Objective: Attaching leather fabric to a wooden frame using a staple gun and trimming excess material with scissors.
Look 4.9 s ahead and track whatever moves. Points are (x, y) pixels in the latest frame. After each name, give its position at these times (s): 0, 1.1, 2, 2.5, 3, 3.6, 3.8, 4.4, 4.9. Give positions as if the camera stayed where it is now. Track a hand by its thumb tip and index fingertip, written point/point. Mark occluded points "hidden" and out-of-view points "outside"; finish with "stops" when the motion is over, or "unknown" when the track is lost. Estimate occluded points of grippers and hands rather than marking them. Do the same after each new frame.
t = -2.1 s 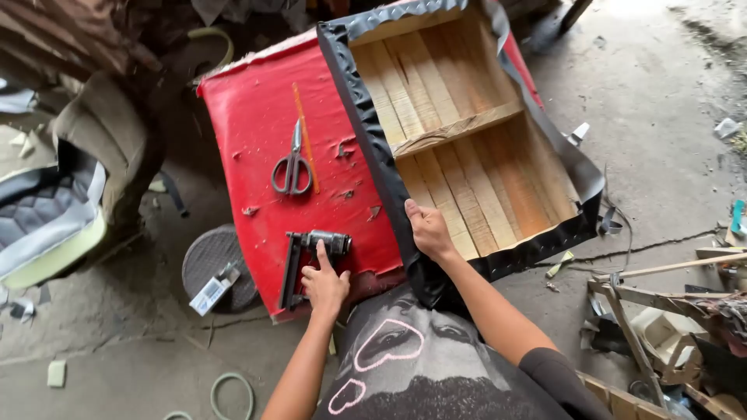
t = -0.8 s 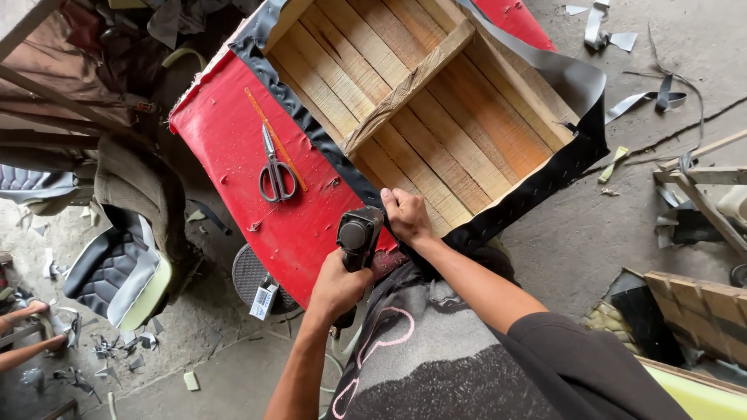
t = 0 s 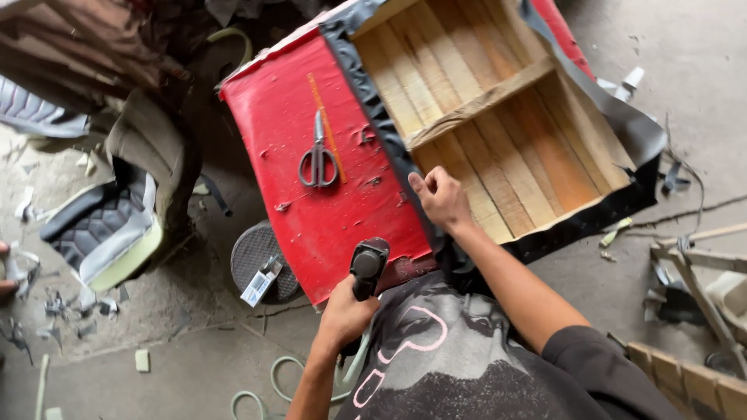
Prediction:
black pneumatic staple gun: (366, 274) (373, 199) (354, 220) (376, 240) (407, 242) stops
wooden frame with black leather cover: (484, 114) (482, 113) (486, 108) (485, 107) (541, 99) (567, 79) (550, 83) (572, 85) (532, 104)
left hand: (368, 303)/(364, 298) (377, 230)/(379, 230) (356, 248)/(356, 242) (400, 255)/(378, 229) (524, 251)/(546, 199) (612, 206)/(639, 184) (607, 213)/(588, 195) (617, 199)/(600, 199) (579, 208)/(563, 206)
right hand: (413, 177)/(431, 191) (409, 164)/(413, 186) (422, 174)/(433, 190) (448, 245)/(475, 251) (581, 230)/(589, 252) (613, 197)/(587, 223) (598, 210)/(557, 233) (599, 210)/(576, 236) (566, 226)/(555, 249)

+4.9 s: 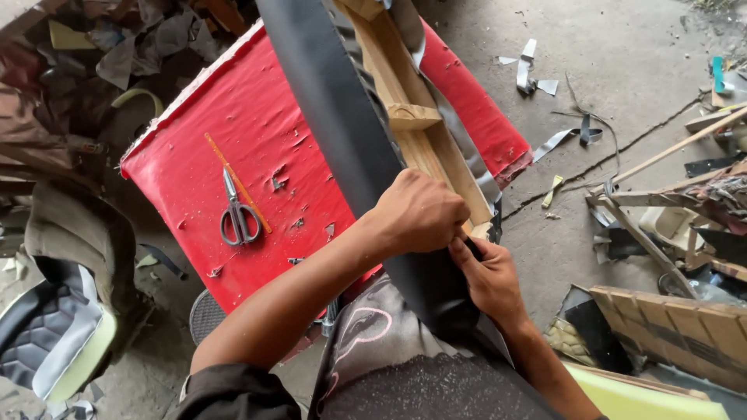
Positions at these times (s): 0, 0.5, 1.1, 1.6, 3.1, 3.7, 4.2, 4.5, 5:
black pneumatic staple gun: (331, 313) (324, 279) (257, 350) (269, 317) (281, 293) stops
wooden frame with black leather cover: (391, 140) (385, 155) (353, 170) (348, 164) (324, 175) (329, 170) (326, 174) (326, 174) (308, 190)
left hand: (457, 227)/(444, 228) (361, 292)/(325, 273) (272, 368)/(268, 358) (279, 340)/(271, 340) (305, 291)/(281, 289) (326, 310)/(335, 306) (322, 308)/(333, 297) (326, 307)/(331, 299) (337, 312)/(310, 320)
right hand: (454, 244)/(451, 267) (425, 248)/(429, 282) (325, 283)/(348, 302) (312, 283)/(331, 298) (317, 318)/(333, 305) (324, 310)/(345, 306) (337, 308)/(351, 310) (334, 306)/(346, 304) (342, 300)/(329, 298)

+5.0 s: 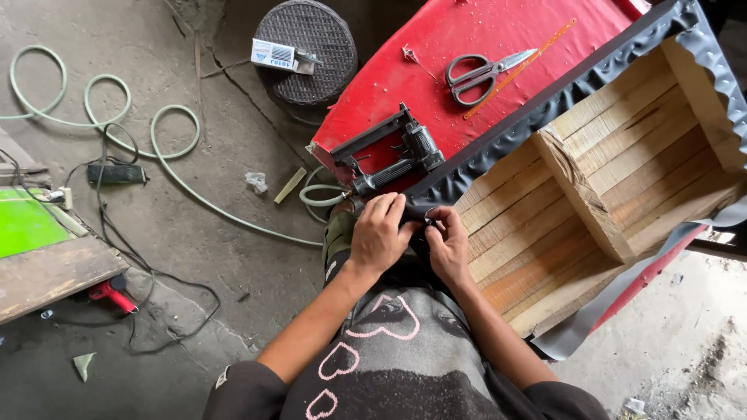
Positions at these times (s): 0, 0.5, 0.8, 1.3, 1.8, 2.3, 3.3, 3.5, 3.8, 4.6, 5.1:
black pneumatic staple gun: (391, 149) (391, 149) (391, 149) (391, 149) (391, 149) (391, 149) (391, 149) (391, 149) (391, 149) (391, 149) (407, 141)
wooden frame with black leather cover: (581, 192) (589, 196) (600, 201) (615, 234) (652, 294) (647, 307) (619, 307) (599, 300) (581, 276) (571, 242) (618, 196)
left hand: (416, 223)/(402, 194) (404, 221)/(407, 217) (415, 182)/(452, 174) (467, 256)/(512, 271) outside/(583, 401) outside outside outside/(510, 407) outside/(482, 382) (452, 164)/(467, 148) (408, 177)/(426, 140)
right hand: (431, 227)/(432, 213) (418, 226)/(436, 216) (407, 239)/(459, 225) (441, 332)/(501, 318) outside outside outside outside (467, 402)/(477, 400) (456, 371)/(474, 380) (482, 264)/(506, 302)

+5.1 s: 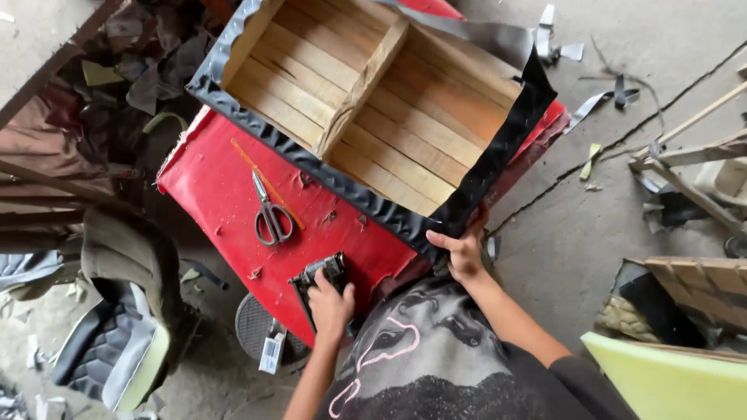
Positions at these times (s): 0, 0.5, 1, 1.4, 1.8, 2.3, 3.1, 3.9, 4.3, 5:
black pneumatic staple gun: (321, 283) (320, 303) (397, 291) (401, 288) (411, 293) (424, 295) (432, 298) (338, 304) (315, 276) (299, 276)
wooden frame with black leather cover: (368, 99) (351, 110) (356, 111) (358, 111) (351, 119) (348, 117) (348, 114) (368, 88) (366, 78) (347, 145)
left hand: (351, 287)/(319, 270) (334, 306)/(322, 303) (411, 318)/(403, 324) (418, 311)/(413, 312) (429, 318)/(423, 322) (436, 310)/(435, 313) (444, 311)/(445, 315) (345, 316)/(332, 313) (313, 306)/(316, 297) (273, 289)/(260, 281)
right hand: (430, 233)/(481, 198) (422, 250)/(456, 226) (432, 250)/(426, 243) (425, 241)/(428, 243) (430, 249)/(427, 244) (419, 242)/(428, 250) (421, 239)/(427, 243) (483, 174)/(520, 155) (477, 184)/(478, 149) (375, 236)/(370, 202)

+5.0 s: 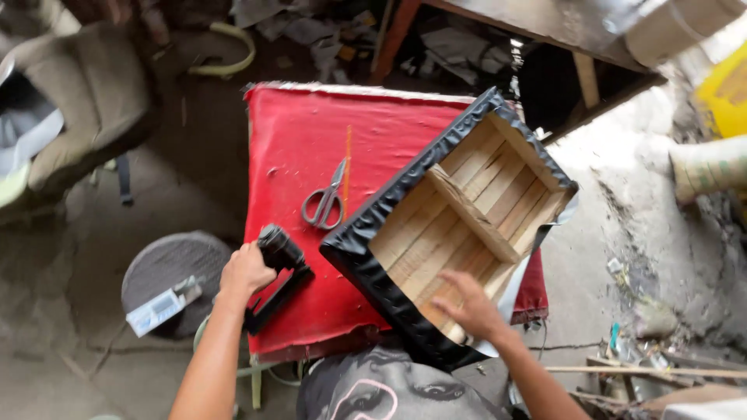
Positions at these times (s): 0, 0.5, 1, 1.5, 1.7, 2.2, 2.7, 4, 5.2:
wooden frame with black leather cover: (458, 224) (452, 216) (456, 222) (514, 309) (514, 306) (536, 292) (524, 270) (510, 261) (480, 317)
right hand: (434, 300)/(439, 272) (522, 277)/(498, 240) (499, 276)/(501, 268) (567, 299)/(596, 327) (580, 308)/(608, 345) (529, 228)/(535, 228) (530, 204)/(546, 226) (518, 187)/(531, 223) (417, 257)/(424, 291)

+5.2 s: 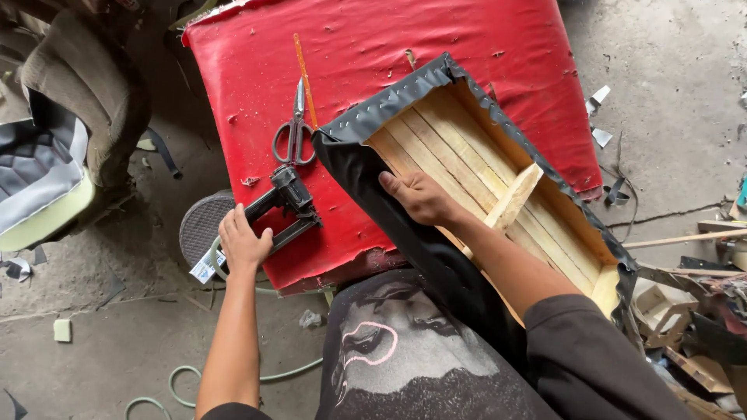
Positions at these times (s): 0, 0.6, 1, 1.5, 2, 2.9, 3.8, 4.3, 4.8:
black pneumatic staple gun: (278, 210) (291, 239) (310, 266) (339, 294) (359, 297) (397, 326) (300, 239) (284, 255) (284, 255)
wooden frame with black leather cover: (484, 222) (495, 208) (498, 207) (498, 206) (499, 203) (497, 206) (483, 224) (494, 224) (476, 218)
left hand: (268, 230)/(239, 203) (283, 270)/(273, 254) (329, 280)/(321, 278) (352, 326)/(346, 333) (367, 335)/(361, 337) (393, 354)/(390, 339) (335, 237)/(312, 218) (368, 183)/(378, 182) (358, 176)/(369, 181)
right hand: (386, 173)/(401, 209) (358, 220)/(381, 236) (356, 235)/(379, 245) (354, 235)/(385, 238) (354, 234)/(385, 237) (353, 234)/(383, 236) (447, 279)/(446, 245) (426, 144)/(425, 170) (400, 193)/(380, 176)

